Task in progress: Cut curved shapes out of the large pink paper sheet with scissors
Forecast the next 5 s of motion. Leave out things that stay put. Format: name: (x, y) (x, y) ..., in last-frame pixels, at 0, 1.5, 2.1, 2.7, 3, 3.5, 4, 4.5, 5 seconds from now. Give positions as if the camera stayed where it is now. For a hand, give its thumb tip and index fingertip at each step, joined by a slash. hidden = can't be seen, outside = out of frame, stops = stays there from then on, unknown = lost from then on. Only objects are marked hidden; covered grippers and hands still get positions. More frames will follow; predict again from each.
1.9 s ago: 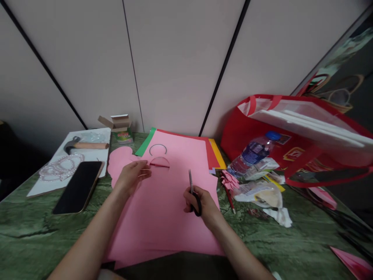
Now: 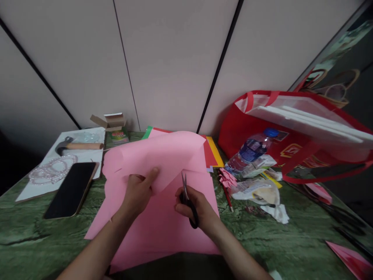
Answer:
black-handled scissors: (188, 200) (194, 199) (196, 197) stops
large pink paper sheet: (160, 163) (168, 166) (167, 165) (168, 166) stops
left hand: (159, 168)/(147, 190) (177, 186)/(178, 199) (179, 187)/(181, 194) (179, 188)/(182, 200) (179, 189)/(182, 200) (180, 190)/(184, 206) (181, 189)/(179, 202) (181, 188)/(179, 200) (180, 189)/(182, 197)
right hand: (173, 207)/(176, 199) (180, 200)/(185, 192) (181, 198)/(186, 195) (180, 197)/(186, 195) (181, 197)/(186, 196) (180, 197)/(187, 196) (184, 197)/(188, 189) (184, 196)/(187, 189) (183, 196)/(188, 195)

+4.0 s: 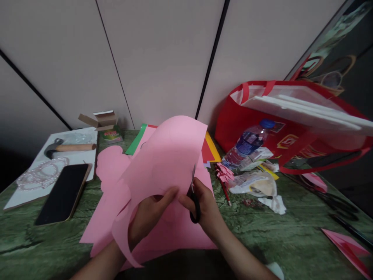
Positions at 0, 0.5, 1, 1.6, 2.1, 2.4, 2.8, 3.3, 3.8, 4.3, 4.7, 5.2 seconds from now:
left hand: (176, 188)/(175, 201) (175, 187)/(174, 199) (175, 188)/(177, 195) (174, 186)/(175, 200) (171, 185)/(173, 198) (170, 183)/(173, 187) (170, 185)/(171, 188) (172, 186)/(174, 195) (172, 185)/(174, 198) (172, 185)/(174, 200) (170, 185)/(171, 197) (168, 184)/(169, 189)
right hand: (178, 196)/(183, 187) (178, 195)/(181, 187) (177, 195)/(183, 193) (178, 195)/(183, 193) (178, 195)/(183, 193) (176, 196)/(181, 195) stops

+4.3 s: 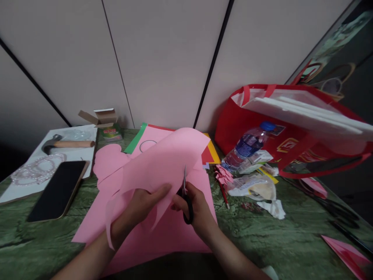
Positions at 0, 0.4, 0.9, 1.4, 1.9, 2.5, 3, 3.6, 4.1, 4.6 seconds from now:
left hand: (170, 185)/(171, 201) (168, 185)/(169, 197) (166, 183)/(166, 189) (165, 180)/(165, 180) (164, 179)/(162, 178) (162, 179)/(164, 182) (164, 183)/(166, 181) (163, 183)/(164, 182) (163, 184)/(165, 185) (161, 184)/(162, 182)

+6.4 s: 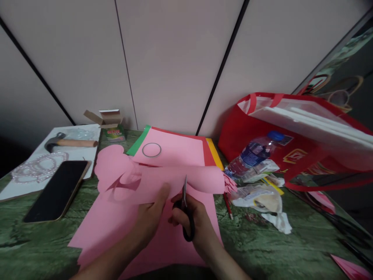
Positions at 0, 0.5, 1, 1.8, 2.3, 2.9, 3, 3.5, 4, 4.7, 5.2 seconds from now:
left hand: (168, 186)/(172, 187) (169, 187)/(173, 186) (171, 186)/(177, 198) (171, 188)/(176, 192) unknown
right hand: (170, 209)/(173, 204) (172, 211)/(176, 207) (172, 208)/(175, 206) (170, 212)/(176, 208) (171, 210)/(177, 208) (172, 207)/(179, 210) (173, 205)/(179, 209) (174, 206)/(179, 210) (174, 206)/(179, 212) (172, 206)/(179, 214) (171, 209)/(176, 207)

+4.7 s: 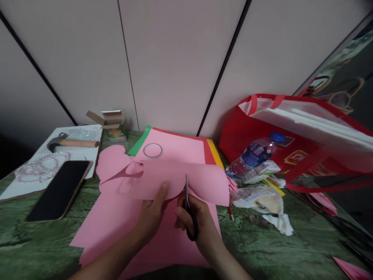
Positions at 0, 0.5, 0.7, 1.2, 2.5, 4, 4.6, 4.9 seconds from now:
left hand: (166, 182)/(172, 186) (165, 184)/(168, 184) (167, 185)/(170, 185) (167, 184)/(173, 189) (164, 184)/(168, 185) (163, 181)/(167, 180) (164, 183)/(164, 184) (163, 180)/(162, 174)
right hand: (173, 206)/(180, 214) (173, 209)/(177, 207) (174, 209)/(177, 208) (174, 207)/(179, 210) (174, 208)/(180, 213) (173, 209)/(179, 215) stops

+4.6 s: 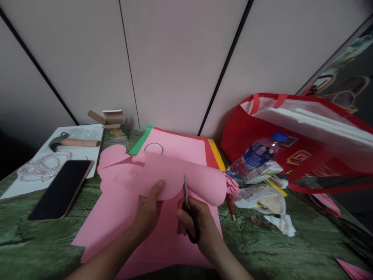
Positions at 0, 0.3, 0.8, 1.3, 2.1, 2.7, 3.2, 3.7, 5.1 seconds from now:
left hand: (165, 182)/(165, 184) (164, 180)/(163, 174) (172, 187)/(173, 187) (173, 187)/(176, 191) (173, 188)/(175, 193) (172, 188)/(174, 185) (173, 188)/(171, 181) (172, 187)/(174, 184) (170, 184)/(170, 182)
right hand: (174, 209)/(180, 216) (171, 211)/(178, 216) (174, 208)/(177, 207) (175, 208)/(179, 209) (176, 206)/(180, 211) (175, 209)/(178, 207) (173, 212)/(181, 209) (174, 209)/(181, 210) (176, 207)/(183, 212)

